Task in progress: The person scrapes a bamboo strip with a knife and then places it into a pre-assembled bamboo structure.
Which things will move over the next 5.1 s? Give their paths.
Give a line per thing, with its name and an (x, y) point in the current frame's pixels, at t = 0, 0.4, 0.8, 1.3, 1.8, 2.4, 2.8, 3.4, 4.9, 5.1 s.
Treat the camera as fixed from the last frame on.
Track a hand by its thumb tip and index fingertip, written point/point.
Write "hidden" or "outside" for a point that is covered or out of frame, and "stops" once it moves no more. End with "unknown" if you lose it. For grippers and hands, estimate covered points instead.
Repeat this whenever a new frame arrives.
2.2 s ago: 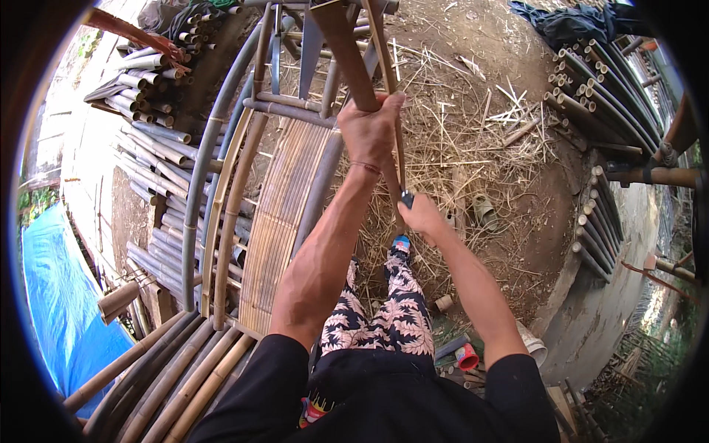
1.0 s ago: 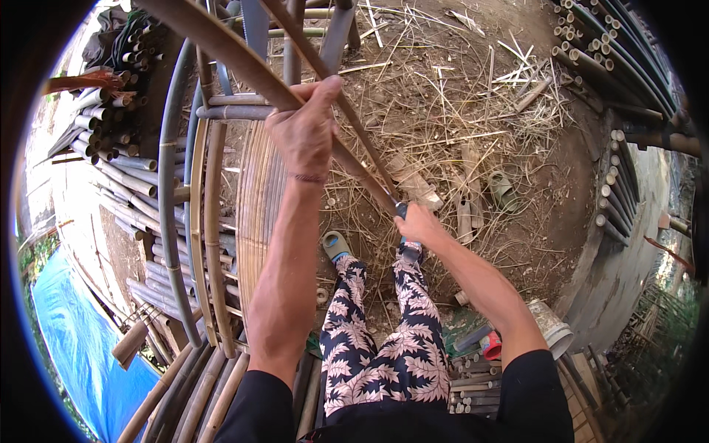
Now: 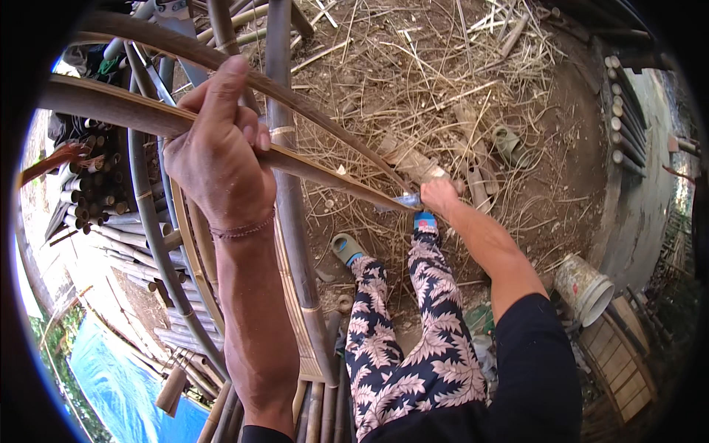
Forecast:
large knife with wooden handle: (411, 200) (467, 244) (586, 193) hidden hidden (464, 365) (307, 362) (385, 263) (426, 194) (420, 211)
thin bamboo strip: (282, 96) (190, 330) hidden hidden hidden hidden outside outside (328, 244) (246, 323)
wider bamboo strip: (238, 144) (192, 267) (170, 267) (157, 185) (200, 246) (208, 299) stops
right hand: (428, 202)/(430, 198) (466, 251)/(474, 251) (532, 317)/(531, 275) unknown

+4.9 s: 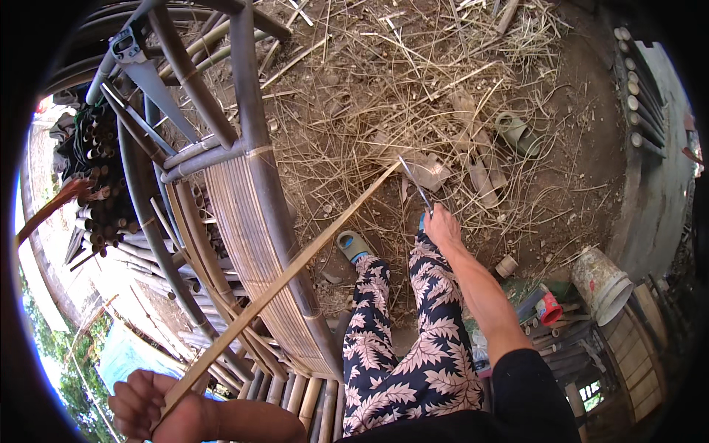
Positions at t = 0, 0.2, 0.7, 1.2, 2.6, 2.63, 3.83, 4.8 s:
large knife with wooden handle: (421, 193) (406, 218) (293, 390) hidden hidden hidden hidden hidden
thin bamboo strip: (282, 281) (216, 354) (220, 385) (113, 427) outside outside hidden outside
left hand: outside/(150, 431) (110, 431)/(123, 429) outside outside/(162, 435) outside outside outside outside
right hand: (426, 212)/(432, 211) (400, 235)/(399, 229) (220, 368)/(235, 361) unknown

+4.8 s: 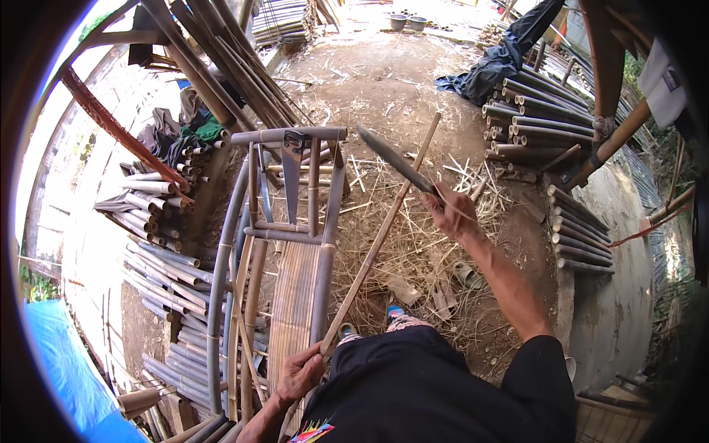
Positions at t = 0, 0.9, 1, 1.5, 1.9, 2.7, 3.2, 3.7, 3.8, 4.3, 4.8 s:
large knife with wooden handle: (407, 171) (350, 214) (359, 212) (419, 151) (440, 138) (423, 156) (422, 193) (399, 190) (417, 177) (350, 254) (436, 144)
thin bamboo strip: (361, 277) (347, 261) (351, 261) (363, 290) (340, 284) (375, 282) (241, 226) (337, 246) (375, 222) (355, 236) (369, 256)
left hand: (321, 357)/(330, 344) (332, 288)/(345, 276) (331, 300)/(346, 287) (318, 362)/(335, 351) (307, 354)/(323, 345) (338, 354)/(344, 337) (262, 278)/(257, 268) (347, 270)/(348, 259) (348, 292)/(329, 269) (344, 278)/(348, 272) (327, 346)/(332, 343)
right hand: (438, 185)/(441, 191) (366, 244)/(385, 237) (377, 232)/(395, 226) (427, 180)/(440, 183) (452, 165)/(457, 177) (442, 185)/(449, 192) (413, 203)/(412, 211) (377, 201)/(378, 210) (397, 187)/(401, 195) (367, 259)/(388, 248) (438, 170)/(450, 182)

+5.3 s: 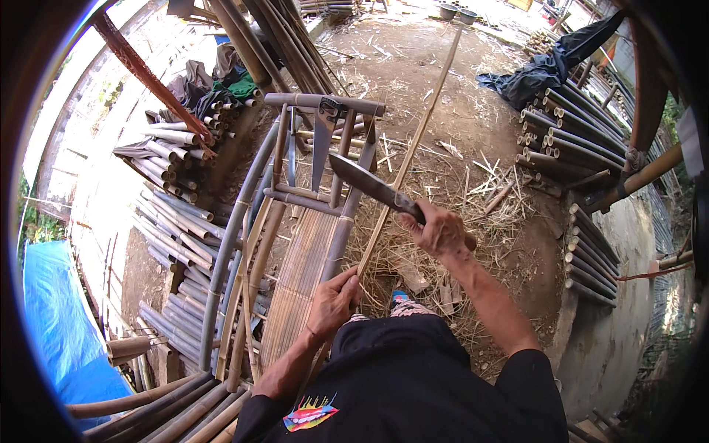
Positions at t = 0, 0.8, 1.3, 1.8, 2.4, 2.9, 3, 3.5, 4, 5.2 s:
large knife with wooden handle: (390, 197) (470, 133) (374, 235) (434, 175) (475, 148) (564, 120) (569, 119) (395, 211) (455, 147) (417, 178)
thin bamboo strip: (376, 235) (376, 235) (381, 218) (389, 231) (392, 238) (367, 263) (340, 275) (402, 202) (408, 224) (406, 218)
left hand: (356, 278)/(361, 269) (342, 316)/(351, 306) (367, 264)/(367, 253) (338, 323)/(341, 312) (309, 342)/(310, 339) (267, 362)/(266, 361) (274, 356)/(274, 357) (382, 250)/(384, 239) (363, 292)/(370, 280) (377, 275)/(380, 263)
right hand: (403, 219)/(421, 218) (482, 169)/(484, 178) (390, 246)/(410, 236) (443, 196)/(459, 202) (479, 159)/(494, 165) (564, 130)/(571, 148) (561, 129)/(569, 147) (412, 228)/(427, 230) (465, 177)/(472, 185) (442, 197)/(450, 197)

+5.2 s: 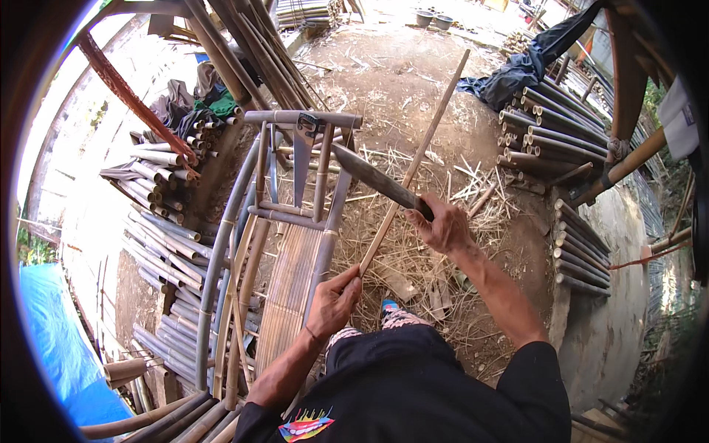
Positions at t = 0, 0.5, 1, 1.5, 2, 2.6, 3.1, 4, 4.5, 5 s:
large knife with wooden handle: (392, 189) (486, 119) (376, 217) (443, 165) (459, 167) (422, 184) (453, 117) (275, 117) (250, 154) (256, 196)
thin bamboo strip: (383, 229) (392, 255) (384, 211) (397, 246) (378, 262) (382, 240) (387, 258) (307, 257) (294, 271) (309, 294)
left hand: (358, 287)/(361, 275) (301, 357)/(307, 364) (363, 257)/(362, 262) (359, 307)/(359, 302) (301, 362)/(304, 356) (355, 306)/(357, 300) (295, 361)/(300, 356) (254, 310)/(254, 307) (247, 321)/(249, 319) (252, 340)/(253, 337)
right hand: (418, 207)/(427, 206) (496, 145)/(501, 159) (394, 231)/(414, 225) (451, 191)/(461, 200) (472, 179)/(485, 188) (431, 204)/(445, 203) (462, 132)/(473, 139) (267, 129)/(275, 132) (245, 167)/(251, 168) (251, 207)/(257, 208)

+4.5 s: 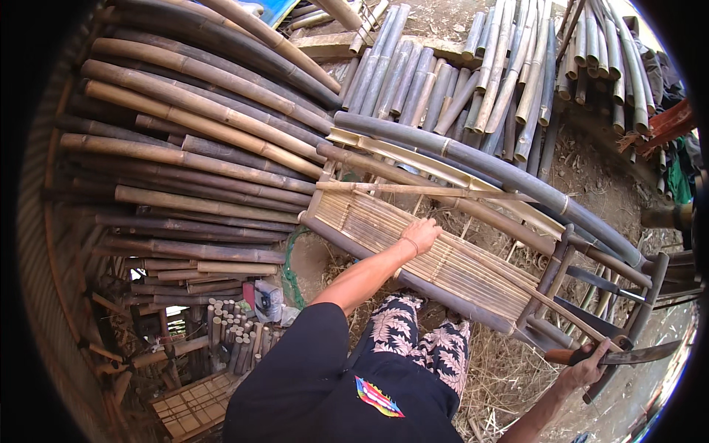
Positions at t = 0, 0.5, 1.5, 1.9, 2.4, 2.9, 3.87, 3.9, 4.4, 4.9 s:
large knife with wooden handle: (615, 357) (575, 324) (555, 287) (519, 281) (512, 275) (521, 284) (524, 290) (524, 290) (533, 288) (470, 269)
thin bamboo strip: (487, 262) (460, 263) (440, 247) (434, 249) (432, 250) (431, 248) (425, 238) stops
left hand: (430, 239)/(434, 237) (407, 222)/(411, 220) (495, 256)/(478, 254) (488, 257)/(471, 253) (478, 261)/(477, 250) (479, 249)/(470, 245) (467, 276)/(471, 249) (466, 272)/(469, 245) (460, 264)/(459, 240) (403, 219)/(397, 203)
right hand: (608, 340)/(603, 341) (568, 309)/(563, 312) (533, 306)/(550, 299) (505, 297)/(519, 289) (500, 297)/(514, 287) (504, 302)/(519, 294) (512, 311)/(525, 302) (514, 311)/(526, 302) (535, 304)/(537, 290) (465, 283)/(475, 262)

